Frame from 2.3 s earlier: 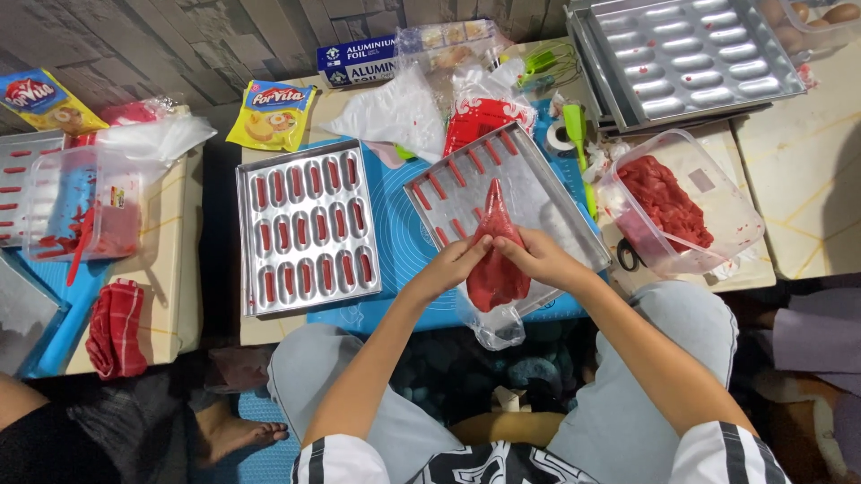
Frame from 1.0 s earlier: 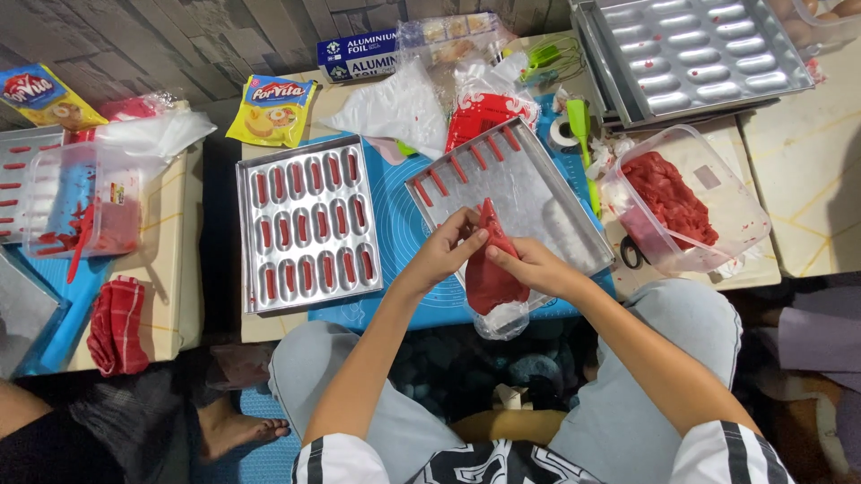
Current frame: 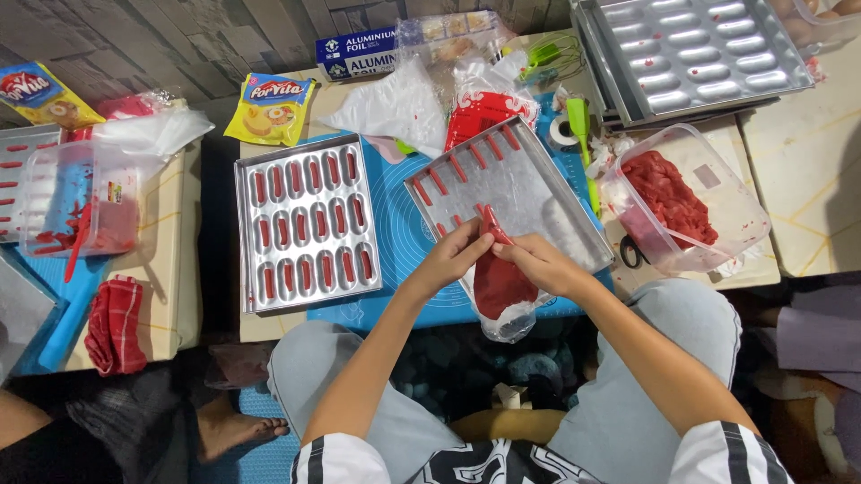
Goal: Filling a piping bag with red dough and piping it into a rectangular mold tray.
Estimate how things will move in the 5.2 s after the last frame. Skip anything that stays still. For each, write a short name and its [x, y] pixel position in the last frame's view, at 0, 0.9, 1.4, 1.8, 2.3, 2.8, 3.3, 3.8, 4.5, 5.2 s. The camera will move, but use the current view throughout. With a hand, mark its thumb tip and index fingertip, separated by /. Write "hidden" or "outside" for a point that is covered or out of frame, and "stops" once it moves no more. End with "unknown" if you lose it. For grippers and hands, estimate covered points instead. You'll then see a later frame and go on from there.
piping bag of red dough: [502, 276] [501, 277] [533, 237] [533, 244] [534, 247] [536, 244] [535, 247] [561, 252] [561, 245] [552, 247]
left hand: [490, 235]/[499, 238] [492, 233]/[495, 250] [535, 277]/[527, 270] [530, 279]/[536, 283] [537, 286]/[540, 290] [536, 285]/[540, 290] [533, 290]/[530, 294] [502, 309]/[507, 297] [483, 306]/[493, 289] [448, 276]/[455, 257]
right hand: [500, 245]/[500, 274] [503, 241]/[509, 279] [562, 169]/[526, 192] [533, 202]/[515, 199] [520, 211]/[506, 208] [555, 185]/[526, 220] [545, 189]/[531, 225] [522, 213]/[538, 217] [516, 218]/[534, 229] [512, 219]/[531, 230]

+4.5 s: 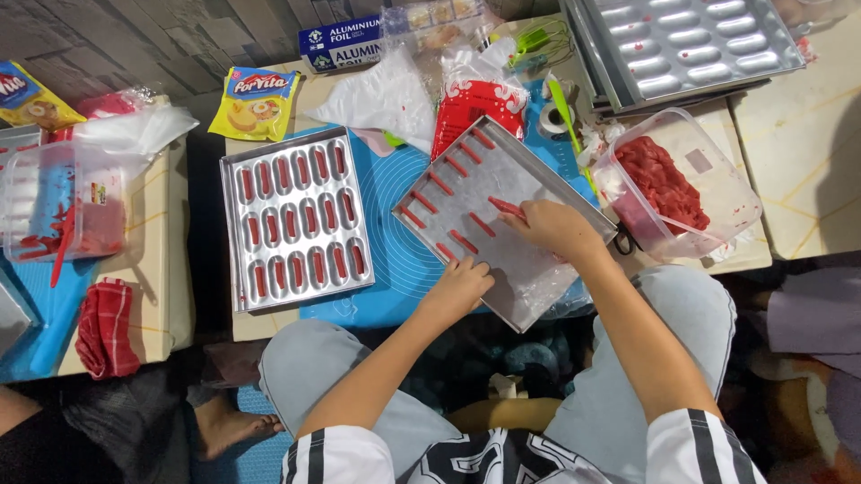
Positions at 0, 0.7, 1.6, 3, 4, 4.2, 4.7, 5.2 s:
left hand: [476, 300]/[486, 283] [440, 271]/[447, 253] [427, 278]/[429, 256] [426, 277]/[419, 267] stops

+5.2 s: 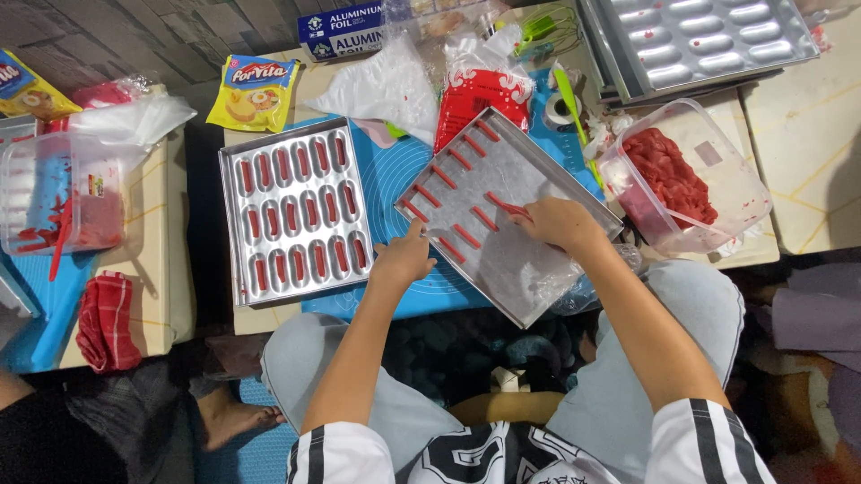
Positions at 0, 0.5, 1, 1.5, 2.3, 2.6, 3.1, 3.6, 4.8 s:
piping bag of red dough: [556, 235] [559, 238] [562, 240] [566, 242] [566, 245] [573, 245] [586, 210] [571, 207] [568, 209]
left hand: [430, 262]/[419, 251] [438, 256]/[418, 245] [439, 255]/[418, 238] [439, 254]/[417, 238] [438, 252]/[417, 237] [438, 252]/[417, 237] [438, 267]/[429, 250] [462, 296]/[471, 280] [468, 283]/[488, 281]
right hand: [518, 212]/[535, 224] [519, 215]/[536, 229] [522, 217]/[539, 230] [524, 216]/[544, 230] [528, 223]/[542, 231] [533, 220]/[547, 227] [542, 181]/[560, 184] [535, 191]/[546, 182] [520, 186]/[540, 193]

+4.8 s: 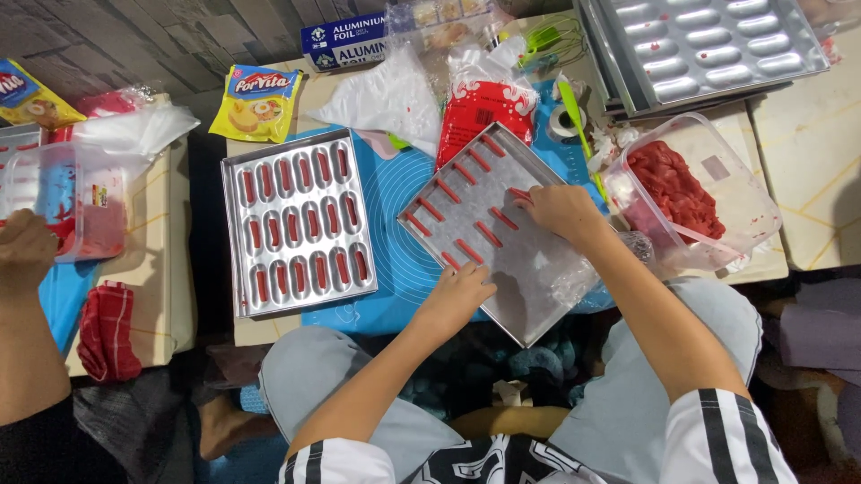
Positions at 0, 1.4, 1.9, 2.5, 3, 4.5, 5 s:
piping bag of red dough: [569, 222] [570, 224] [570, 226] [572, 227] [575, 228] [582, 238] [582, 240]
left hand: [469, 295]/[488, 294] [477, 312]/[486, 297] stops
right hand: [521, 198]/[541, 205] [523, 201]/[543, 210] [526, 204]/[544, 212] [527, 204]/[547, 215] [529, 207]/[547, 218] [536, 211]/[552, 225] [538, 212]/[556, 226]

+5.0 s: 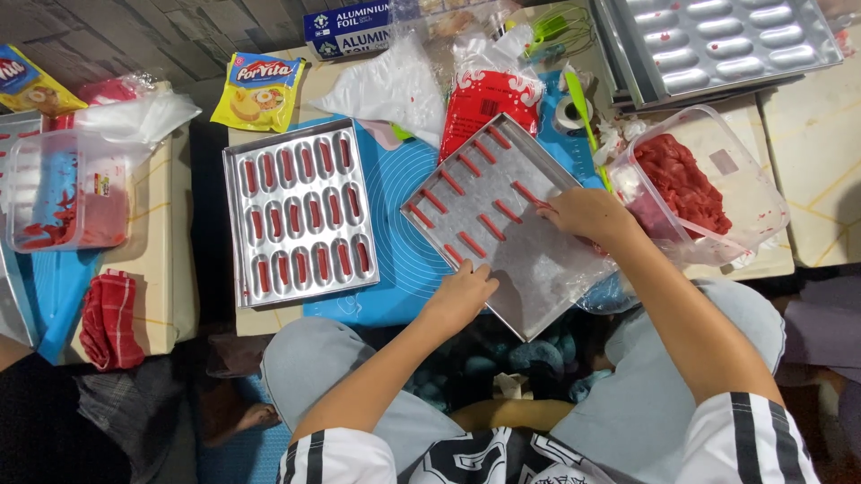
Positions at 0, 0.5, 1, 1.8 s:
left hand: [479, 305]/[488, 286] [478, 304]/[489, 286] [472, 301]/[485, 285] [458, 295]/[473, 287]
right hand: [543, 205]/[561, 219] [544, 207]/[561, 219] [555, 198]/[567, 209] [568, 202]/[569, 187]

